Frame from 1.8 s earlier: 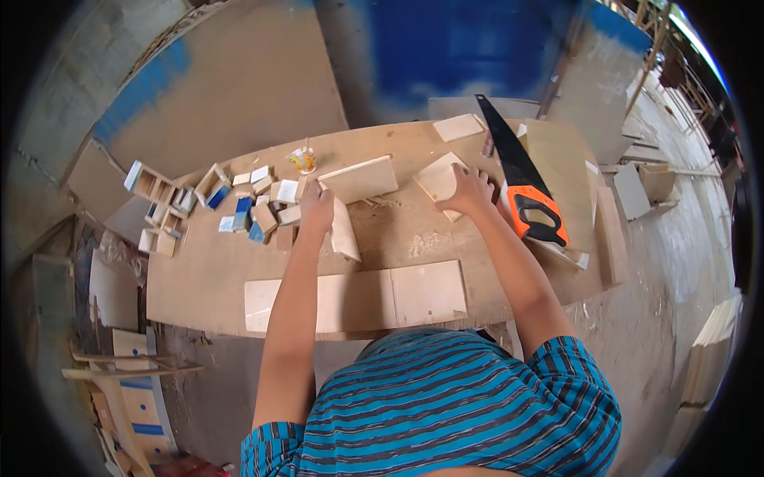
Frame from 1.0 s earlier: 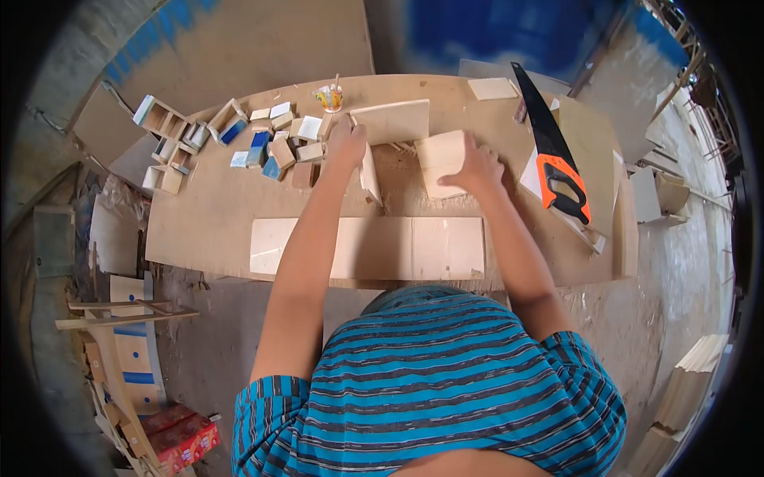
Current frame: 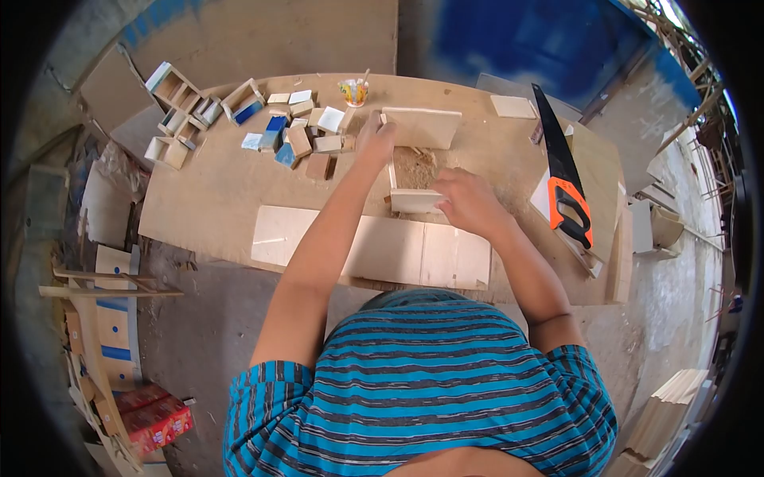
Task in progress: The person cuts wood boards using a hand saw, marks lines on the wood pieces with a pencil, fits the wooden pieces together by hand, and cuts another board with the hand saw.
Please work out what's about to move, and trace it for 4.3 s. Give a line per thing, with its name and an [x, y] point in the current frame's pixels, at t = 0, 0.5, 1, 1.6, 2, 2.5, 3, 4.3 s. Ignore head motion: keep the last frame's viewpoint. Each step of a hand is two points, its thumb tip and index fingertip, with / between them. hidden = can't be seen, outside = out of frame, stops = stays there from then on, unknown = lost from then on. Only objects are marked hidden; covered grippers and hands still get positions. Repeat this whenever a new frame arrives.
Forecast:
small plywood panel: [417, 200] [417, 200] [420, 201] [427, 199] [429, 201] [428, 201] [430, 202] [435, 192]
small plywood panel: [392, 167] [390, 152] [389, 154] [389, 154] [394, 155] stops
left hand: [391, 122]/[387, 117] [399, 150]/[380, 108] [400, 182]/[378, 114] [403, 157]/[379, 118] [410, 160]/[384, 116] [404, 165]/[381, 117] [407, 162]/[382, 117] [411, 173]/[372, 125]
right hand: [442, 205]/[438, 195] [443, 203]/[436, 191] [445, 204]/[440, 191] [446, 202]/[452, 185] [445, 205]/[456, 188] [445, 205]/[456, 190] [450, 206]/[457, 190] [455, 195]/[458, 181]

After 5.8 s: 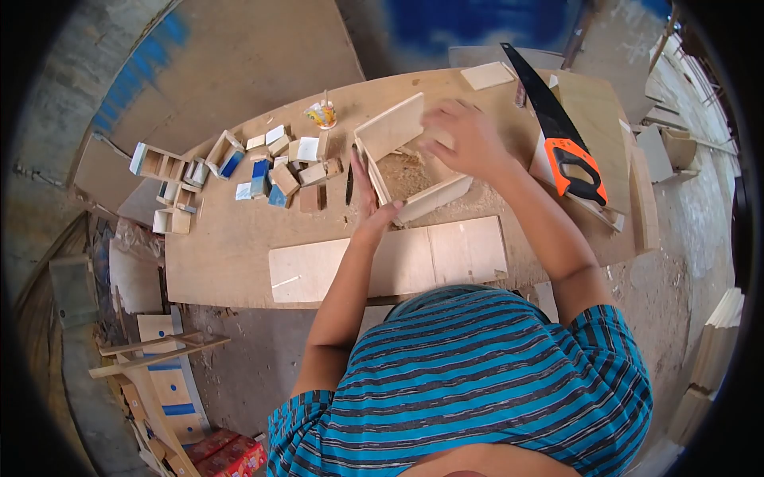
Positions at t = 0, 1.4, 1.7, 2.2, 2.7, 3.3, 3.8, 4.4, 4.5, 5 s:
small plywood panel: [433, 199] [436, 196] [437, 197] [436, 196] [436, 195] [437, 196] [433, 195] [435, 200] [435, 196] [442, 164]
small plywood panel: [376, 179] [380, 186] [382, 185] [382, 187] [385, 185] [386, 187] [379, 184] [379, 176] [381, 171] [407, 135]
small plywood panel: [390, 126] [397, 141] [397, 141] [408, 134] [408, 134] [408, 136] [401, 144] [448, 148] [450, 151] [447, 125]
left hand: [403, 205]/[352, 147] [401, 205]/[375, 143] [405, 204]/[374, 141] [404, 204]/[373, 141] [402, 203]/[375, 143] [402, 200]/[376, 142] [399, 200]/[360, 146] [426, 213]/[372, 166] [431, 208]/[373, 164] [437, 172]/[409, 149]
right hand: [429, 145]/[426, 123] [410, 127]/[401, 121] [409, 127]/[400, 113] [499, 146]/[501, 142] [502, 194]/[496, 186] [438, 128]/[433, 97] [430, 133]/[419, 127] [474, 146]/[469, 142] [478, 150]/[471, 146] [479, 137]/[464, 146]

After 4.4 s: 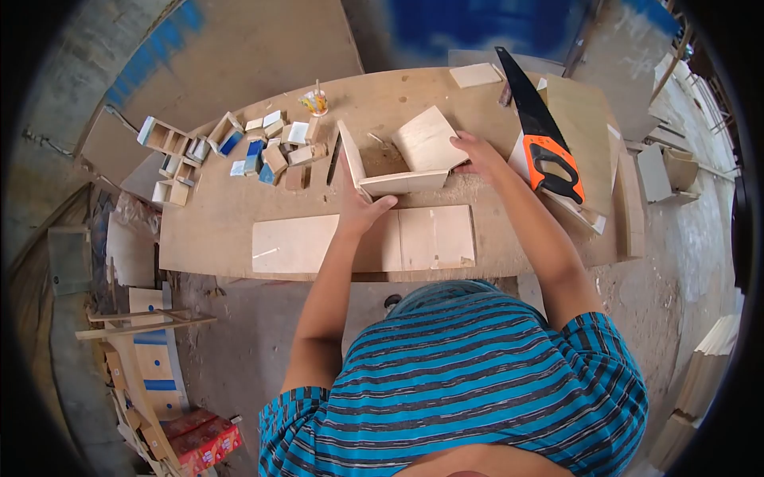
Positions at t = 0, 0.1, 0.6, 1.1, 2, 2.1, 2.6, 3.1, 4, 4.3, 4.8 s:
small plywood panel: [403, 182] [405, 180] [417, 152] [433, 147] [442, 146] stops
small plywood panel: [351, 155] [355, 152] [382, 122] [384, 122] [393, 134] stops
small plywood panel: [427, 140] [427, 141] [425, 117] [476, 137] stops
orange-handled hand saw: [540, 126] [540, 126] [540, 126] [540, 126] [537, 128] [538, 128] [558, 159] [476, 280] [405, 340] stops
left hand: [392, 192]/[347, 147] [398, 189]/[350, 147] [408, 157]/[385, 135] [385, 131]/[387, 131] [397, 271]/[382, 206] [399, 273]/[390, 209] [399, 272]/[393, 215] [396, 263]/[388, 215] [392, 244]/[387, 212] stops
right hand: [451, 137]/[450, 136] [453, 140]/[450, 139] [456, 129]/[443, 138] [458, 135]/[469, 128] [555, 198]/[554, 172] [553, 188]/[546, 164] [558, 223]/[565, 220] [475, 375]/[485, 371] [392, 415]/[405, 412] [387, 415]/[400, 414] [381, 417]/[393, 415]

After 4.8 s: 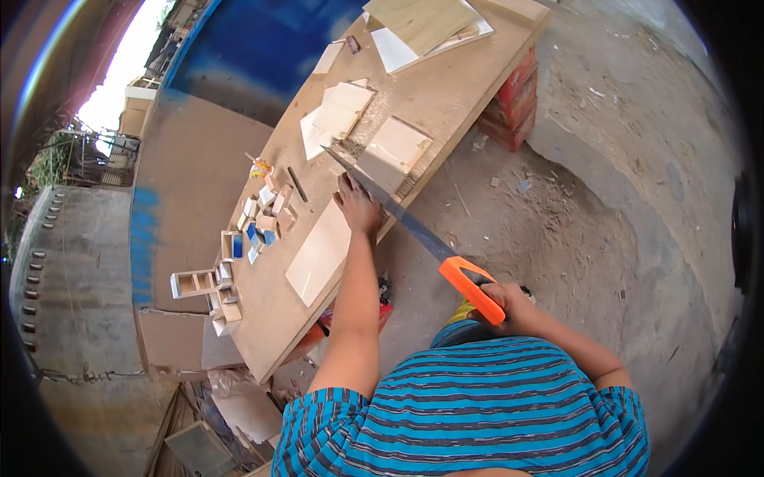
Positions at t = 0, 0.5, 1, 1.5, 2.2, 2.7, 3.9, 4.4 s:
orange-handled hand saw: [421, 236] [405, 215] [401, 207] [413, 220] [432, 224] [454, 237] [456, 228] [419, 204]
right hand: [470, 320]/[481, 309] [452, 289]/[462, 282] [446, 267]/[453, 263] [446, 283]/[452, 277] [474, 292]/[490, 293] [496, 309]/[513, 312] [502, 297]/[515, 302] [467, 273]/[482, 278]

